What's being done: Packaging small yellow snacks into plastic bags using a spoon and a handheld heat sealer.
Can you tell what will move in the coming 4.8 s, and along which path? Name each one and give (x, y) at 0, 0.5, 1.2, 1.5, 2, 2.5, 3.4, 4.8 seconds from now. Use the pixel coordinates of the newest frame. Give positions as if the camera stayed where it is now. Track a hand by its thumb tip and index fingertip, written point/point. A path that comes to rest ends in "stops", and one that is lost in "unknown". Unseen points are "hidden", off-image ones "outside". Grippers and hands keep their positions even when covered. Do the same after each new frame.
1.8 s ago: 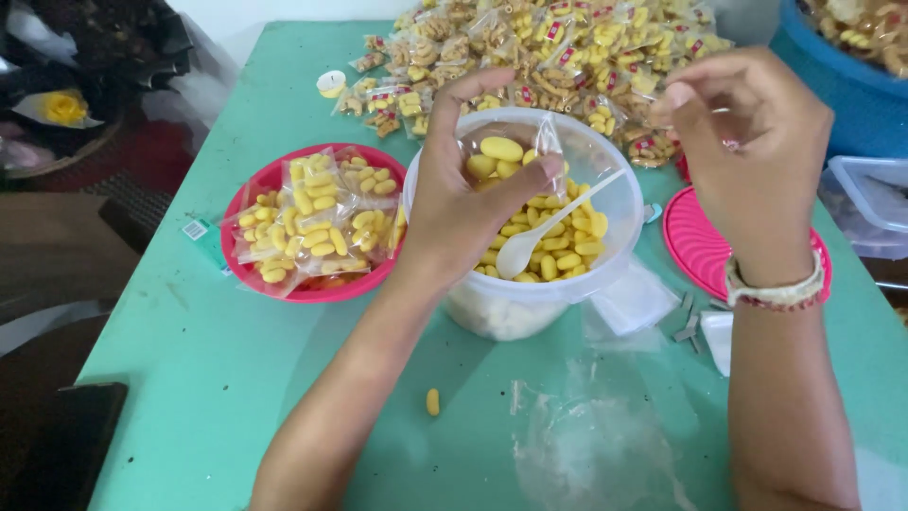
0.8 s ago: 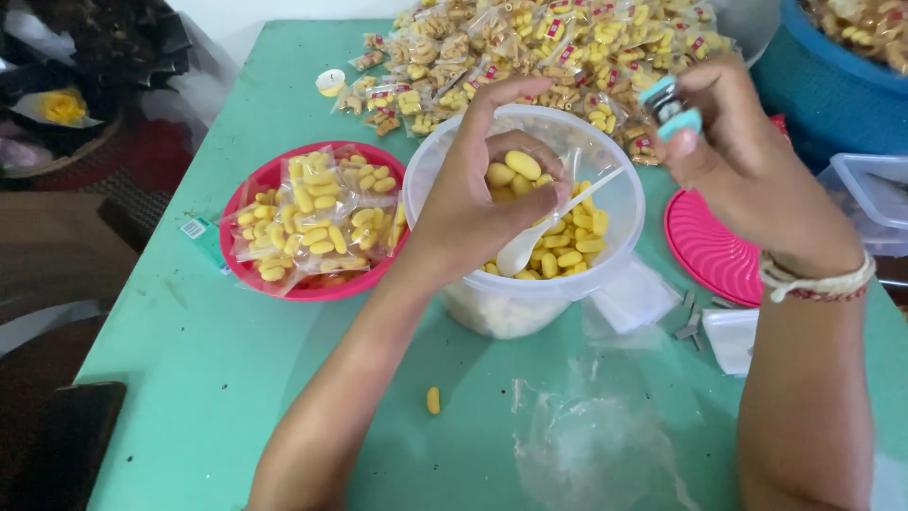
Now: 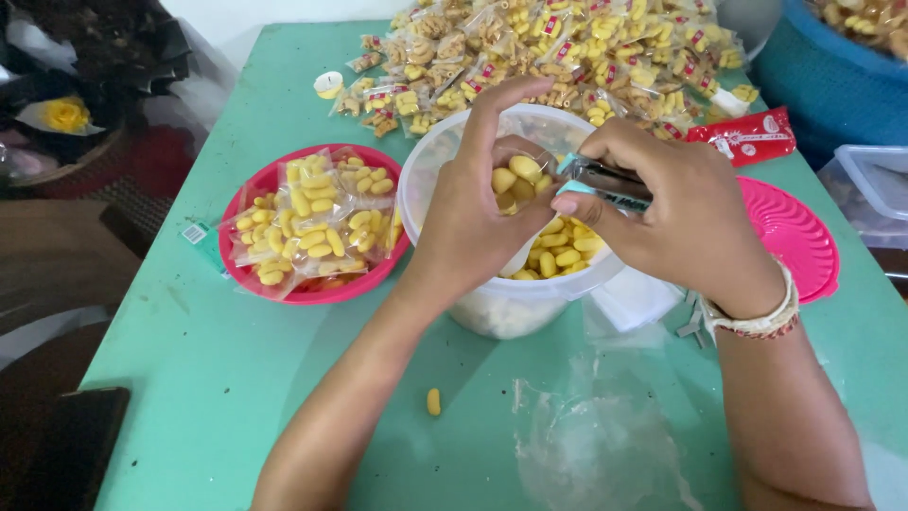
small clear bag of yellow snacks: (524, 176) (541, 136) (552, 116) (553, 118) (544, 115) (534, 133) (369, 83) (297, 186)
small teal stapler-style sealer: (604, 185) (609, 143) (616, 128) (614, 127) (595, 185) (581, 170) hidden (653, 203)
left hand: (565, 187)/(549, 89) (569, 177)/(538, 95) (569, 186)/(538, 97) (557, 173)/(535, 95) (560, 169)/(531, 95) (556, 176)/(537, 104) (386, 143)/(358, 33) (329, 185)/(308, 149)
right hand: (560, 205)/(589, 167) (602, 137)/(610, 162) (610, 117)/(616, 148) (610, 116)/(617, 148) (574, 152)/(573, 179) (562, 159)/(578, 185) (587, 200)/(595, 193) (673, 181)/(680, 193)

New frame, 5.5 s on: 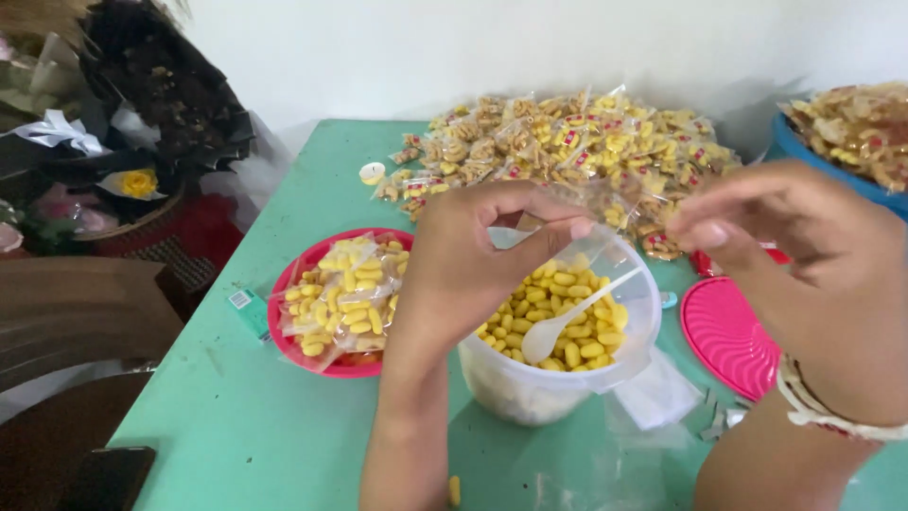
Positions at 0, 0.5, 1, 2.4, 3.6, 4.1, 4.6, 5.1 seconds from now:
white plastic spoon: (569, 315) (569, 315) (557, 326) (550, 338) (611, 270) (639, 250) (632, 256) (656, 250)
small clear bag of yellow snacks: (603, 234) (580, 243) (564, 263) (558, 278) (534, 277) (535, 279) (551, 281) (547, 273)
left hand: (586, 225)/(590, 217) (566, 245)/(552, 254) (544, 258)/(547, 270) (539, 280)/(532, 287) (517, 281)/(506, 287) (527, 293)/(516, 298) (552, 284)/(544, 286) (547, 280)/(528, 281)
right hand: (696, 213)/(685, 209) (604, 257)/(597, 240) (563, 299)/(561, 304) (561, 319)/(557, 331) (653, 253)/(633, 262) (688, 243)/(687, 257) (671, 248)/(663, 256) (699, 235)/(701, 248)

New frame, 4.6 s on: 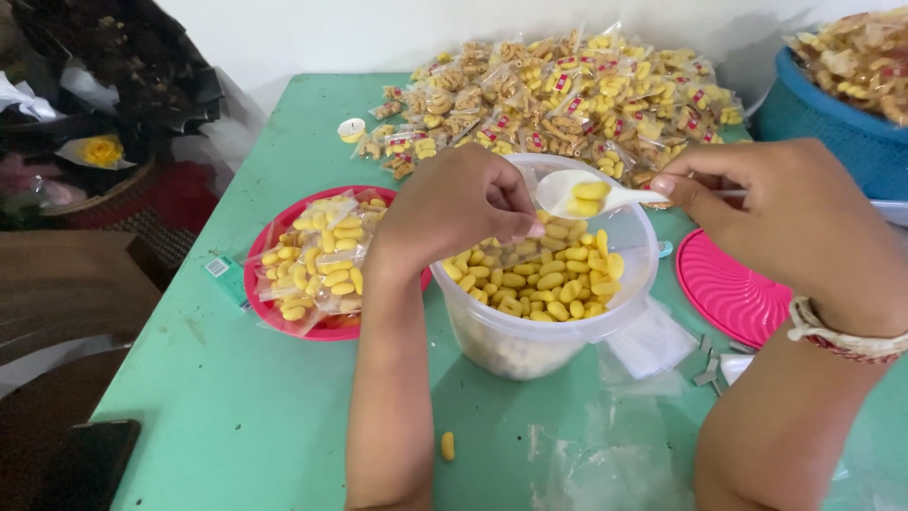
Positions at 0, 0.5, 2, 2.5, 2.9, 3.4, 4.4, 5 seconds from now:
white plastic spoon: (627, 196) (654, 189) (647, 149) (621, 204) (597, 249) (569, 263) (589, 246) (672, 177)
small clear bag of yellow snacks: (539, 227) (535, 218) (550, 196) (536, 193) (535, 207) (537, 207) (508, 182) (520, 216)
left hand: (541, 231)/(533, 233) (535, 226)/(514, 228) (559, 201)/(553, 174) (540, 190)/(537, 191) (542, 202)/(533, 207) (537, 207)/(537, 207) (519, 188)/(503, 186) (542, 222)/(533, 211)
right hand: (670, 187)/(660, 197) (700, 171)/(701, 185) (690, 130)/(691, 135) (651, 192)/(645, 190) (620, 225)/(621, 241) (576, 237)/(576, 255) (611, 220)/(605, 236) (717, 145)/(718, 164)

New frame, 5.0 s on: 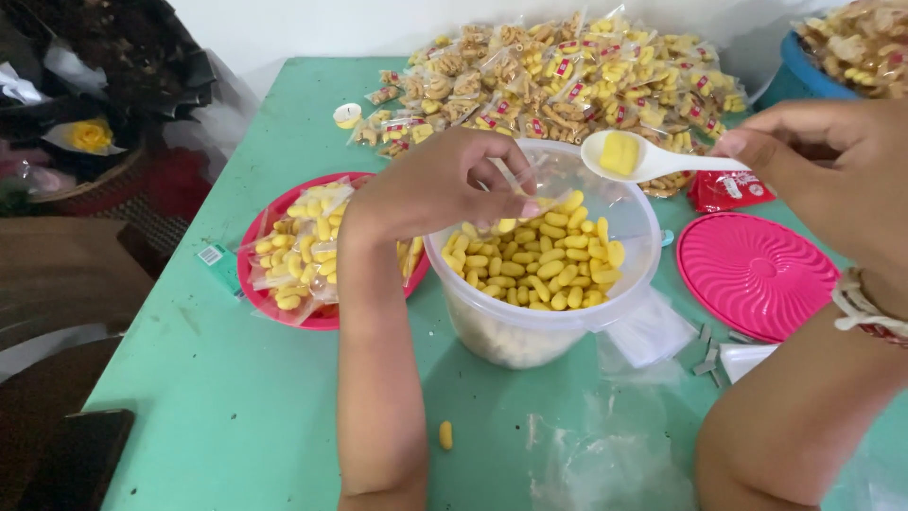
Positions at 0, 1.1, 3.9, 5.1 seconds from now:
white plastic spoon: (674, 162) (679, 136) (590, 235) (590, 235)
small clear bag of yellow snacks: (518, 203) (551, 189) (574, 165) (585, 184)
left hand: (541, 209)/(532, 197) (572, 196)/(571, 178) unknown
right hand: (722, 128)/(722, 148) (743, 108)/(735, 124) (632, 136)/(643, 157) (627, 133)/(624, 123)

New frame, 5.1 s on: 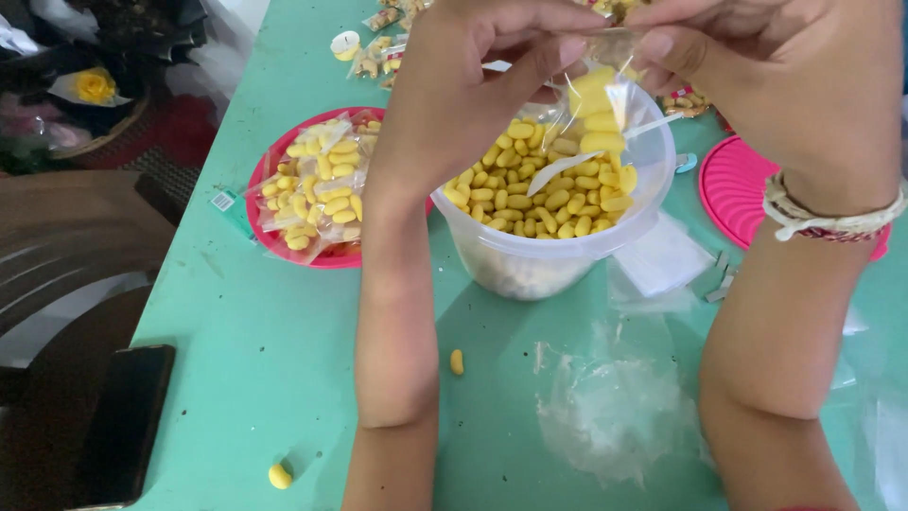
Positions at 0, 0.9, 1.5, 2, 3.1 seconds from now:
small clear bag of yellow snacks: (596, 99) (621, 118) (613, 114) (610, 79) (570, 2)
left hand: (562, 42)/(604, 23) (586, 28)/(620, 27) (588, 59)/(628, 34) (596, 46)/outside (632, 16)/outside
right hand: (647, 35)/(644, 23) (652, 45)/(659, 27) (656, 66)/(659, 45) (644, 48)/(653, 9) (649, 134)/(642, 92)

